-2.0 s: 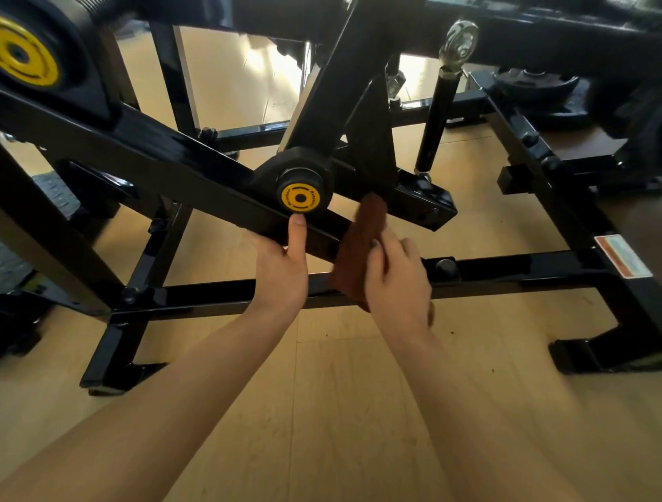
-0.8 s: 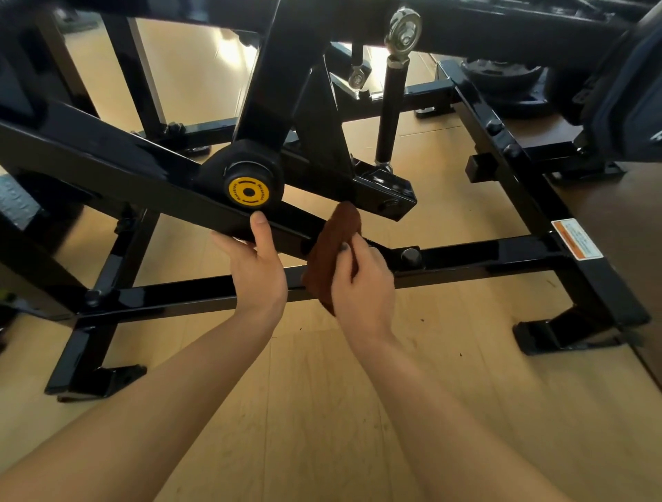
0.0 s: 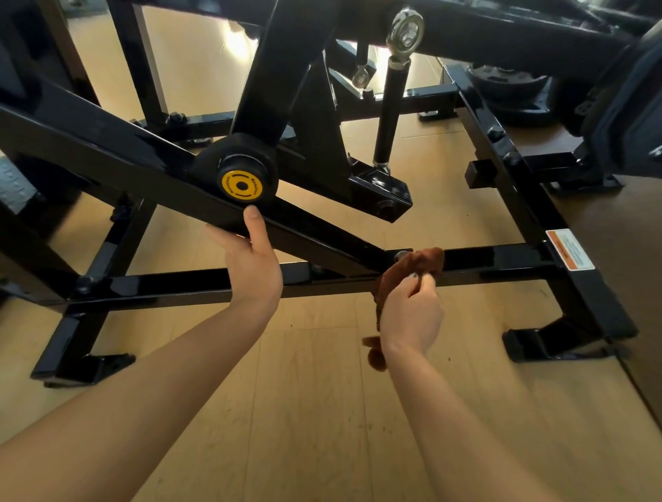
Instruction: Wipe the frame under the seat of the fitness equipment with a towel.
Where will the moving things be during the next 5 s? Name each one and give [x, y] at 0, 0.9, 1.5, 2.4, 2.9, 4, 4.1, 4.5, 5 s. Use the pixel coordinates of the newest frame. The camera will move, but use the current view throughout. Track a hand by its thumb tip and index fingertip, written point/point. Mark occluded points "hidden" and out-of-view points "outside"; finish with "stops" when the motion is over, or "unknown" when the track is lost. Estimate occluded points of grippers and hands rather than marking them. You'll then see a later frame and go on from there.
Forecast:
brown towel: [401, 282] [177, 324] [133, 334] [103, 335] [40, 339] [34, 379] [44, 369] [47, 367] outside
left hand: [254, 212]/[223, 202] [183, 271]/[198, 292] [112, 319]/[153, 352] [79, 307]/[111, 312] [64, 361]/[38, 352] [63, 377]/[55, 360] [63, 384]/[54, 361] [49, 385]/[13, 335] outside
right hand: [414, 272]/[411, 269] [191, 288]/[174, 286] [110, 319]/[147, 290] [72, 323]/[94, 308] [32, 332]/[19, 313] [29, 380]/[31, 370] [38, 357]/[40, 347] [25, 350]/[33, 349] [2, 245]/[4, 264]

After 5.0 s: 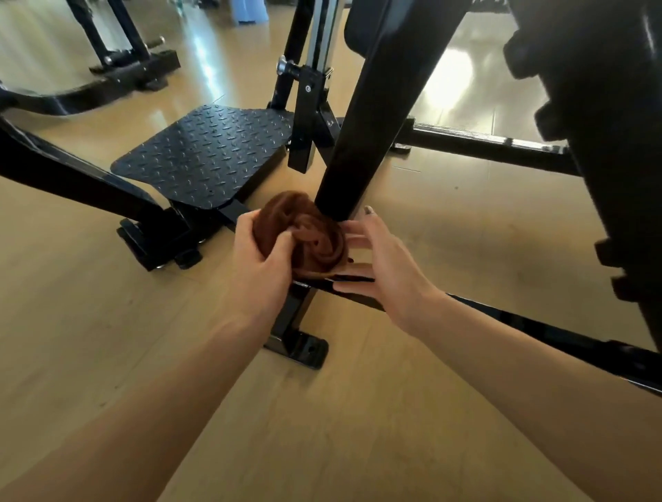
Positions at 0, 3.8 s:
brown towel: [303, 236] outside
left hand: [290, 223]/[279, 208] outside
right hand: [361, 216]/[335, 230] outside

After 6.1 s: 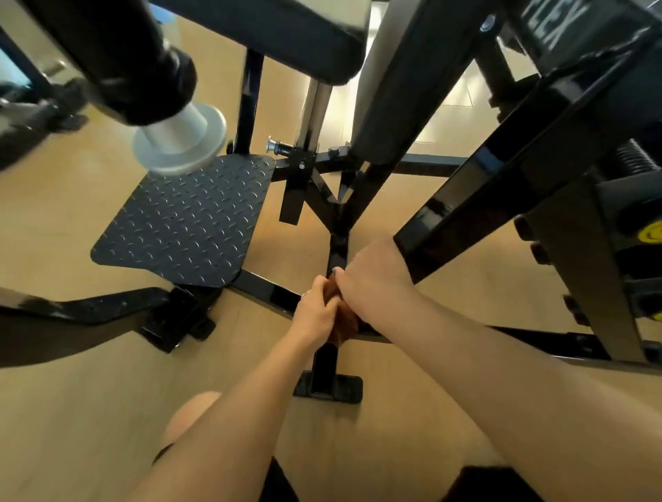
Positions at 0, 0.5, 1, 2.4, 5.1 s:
brown towel: [340, 314] [333, 321] [325, 324] [273, 293] [340, 277]
left hand: [342, 289]/[338, 288] [337, 297]/[336, 292] [332, 299]/[327, 293] [271, 277]/[264, 276] [338, 280]/[339, 273]

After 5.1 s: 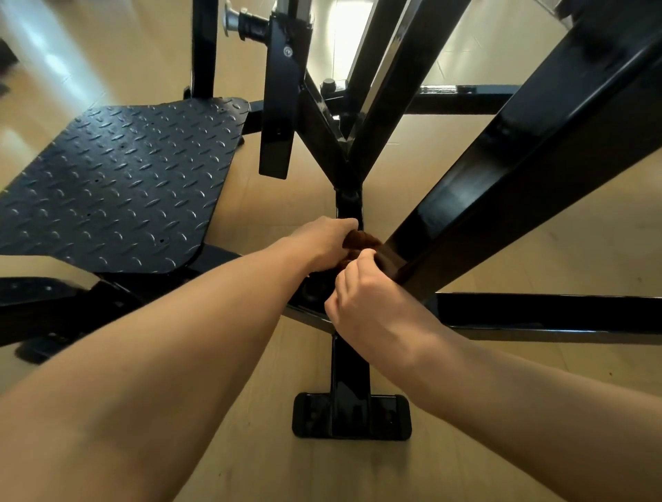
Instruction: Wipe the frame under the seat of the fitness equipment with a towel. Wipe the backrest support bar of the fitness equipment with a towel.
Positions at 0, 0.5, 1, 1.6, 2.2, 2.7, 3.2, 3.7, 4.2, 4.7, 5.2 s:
left hand: [355, 252]/[355, 242] [350, 232]/[350, 224] [367, 256]/[370, 249] unknown

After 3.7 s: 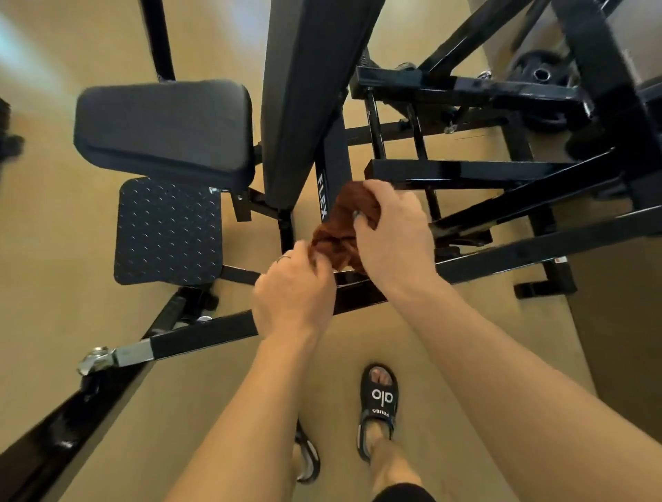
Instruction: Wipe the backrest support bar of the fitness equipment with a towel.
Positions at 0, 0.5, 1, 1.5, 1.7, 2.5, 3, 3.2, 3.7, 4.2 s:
brown towel: [344, 228] [331, 232] [326, 179] [337, 174] [327, 198] [330, 234] [327, 225] [326, 203] [339, 247] [394, 191]
left hand: [323, 239]/[318, 262] [324, 246]/[324, 267] [322, 257]/[324, 278] [323, 261]/[325, 280] [323, 259]/[324, 282] [322, 260]/[324, 279] [323, 262]/[325, 282] [322, 263]/[323, 284] [322, 256]/[321, 279] [405, 66]/[350, 92]
right hand: [355, 205]/[365, 176] [331, 206]/[352, 185] [330, 149]/[348, 136] [347, 136]/[352, 133] [334, 167]/[348, 147] [336, 202]/[356, 182] [327, 207]/[349, 178] [324, 173]/[344, 152] [338, 233]/[350, 202] [457, 54]/[426, 92]

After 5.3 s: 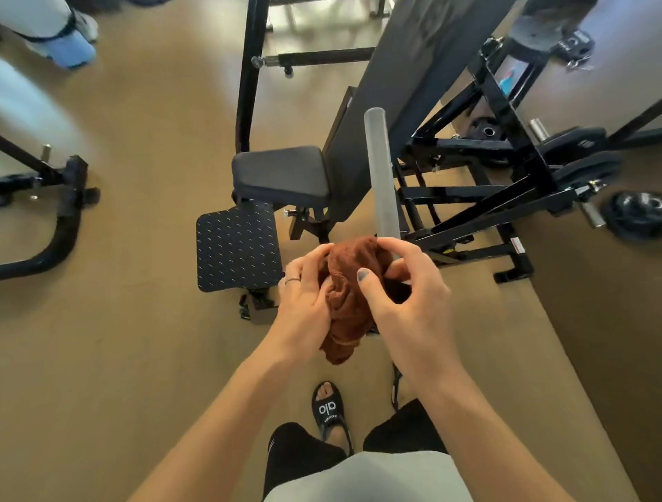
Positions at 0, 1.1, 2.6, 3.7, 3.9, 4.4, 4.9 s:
brown towel: [350, 290] [353, 295] [287, 307] [283, 302] [279, 306] [269, 310] [258, 317]
left hand: [338, 267]/[339, 241] [346, 265]/[349, 256] [277, 298]/[282, 300] [287, 303]/[286, 303] [287, 306]/[285, 305] [272, 300]/[273, 304] [254, 303]/[257, 307]
right hand: [360, 267]/[378, 237] [412, 274]/[396, 268] [288, 287]/[316, 309] [275, 290]/[307, 308] [276, 291]/[305, 309] [261, 319]/[277, 312] [265, 311]/[273, 316]

